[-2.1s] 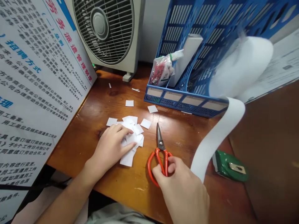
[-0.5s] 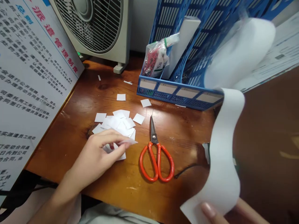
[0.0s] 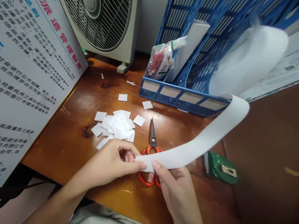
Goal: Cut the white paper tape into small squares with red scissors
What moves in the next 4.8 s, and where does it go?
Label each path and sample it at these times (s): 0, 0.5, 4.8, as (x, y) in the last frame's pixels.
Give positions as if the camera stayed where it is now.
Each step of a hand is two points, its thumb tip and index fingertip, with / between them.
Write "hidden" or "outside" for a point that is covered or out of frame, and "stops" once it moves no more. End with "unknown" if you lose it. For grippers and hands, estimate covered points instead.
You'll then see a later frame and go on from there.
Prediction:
long white paper tape: (201, 144) (203, 146) (186, 127)
small white paper square: (142, 164) (149, 165) (139, 154)
left hand: (147, 167)/(142, 167) (155, 167)/(154, 164) (144, 152)/(142, 151)
right hand: (154, 161)/(152, 167) (155, 162)/(153, 160) unknown

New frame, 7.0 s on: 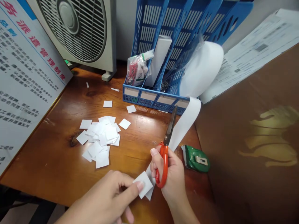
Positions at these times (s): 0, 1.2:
red-handled scissors: (166, 148) (176, 168)
long white paper tape: (180, 131) (168, 129)
small white paper square: (143, 185) (130, 162)
left hand: (143, 187)/(141, 202) (132, 163)/(121, 165)
right hand: (150, 148)/(155, 158) (144, 156)/(155, 169)

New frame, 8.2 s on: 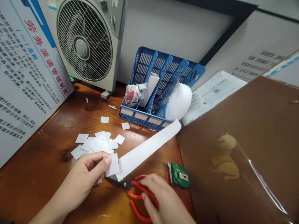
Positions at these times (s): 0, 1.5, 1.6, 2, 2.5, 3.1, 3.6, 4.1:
long white paper tape: (147, 148) hidden (176, 138) (162, 154) (179, 160) (170, 171) (165, 165) (162, 169)
small white paper square: (112, 165) outside outside (120, 205) (119, 177) (115, 167) stops
left hand: (112, 157)/(112, 173) outside outside (117, 199)/(118, 203) (119, 174)/(120, 182) (116, 163)/(113, 163) (117, 162)/(116, 160) (117, 165)/(116, 166)

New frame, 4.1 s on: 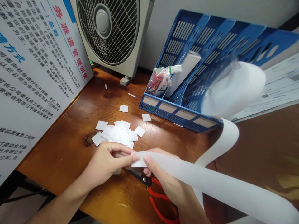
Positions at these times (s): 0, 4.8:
red-handled scissors: (153, 188) (149, 192)
long white paper tape: (210, 180) (180, 193)
left hand: (140, 159)/(139, 159) (116, 122)/(114, 125)
right hand: (143, 155)/(140, 162) (140, 196)/(146, 204)

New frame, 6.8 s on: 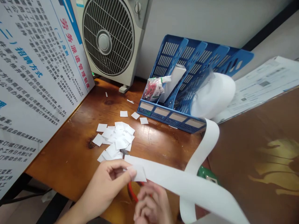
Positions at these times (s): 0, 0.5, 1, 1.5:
long white paper tape: (196, 189) (195, 205) (198, 195) (196, 199)
left hand: (137, 171)/(137, 180) (139, 179)/(130, 180) (143, 175)/(141, 170) (143, 174)/(145, 168)
right hand: (148, 196)/(141, 180) (161, 174)/(148, 175) (149, 171)/(144, 177) (145, 172)/(141, 182)

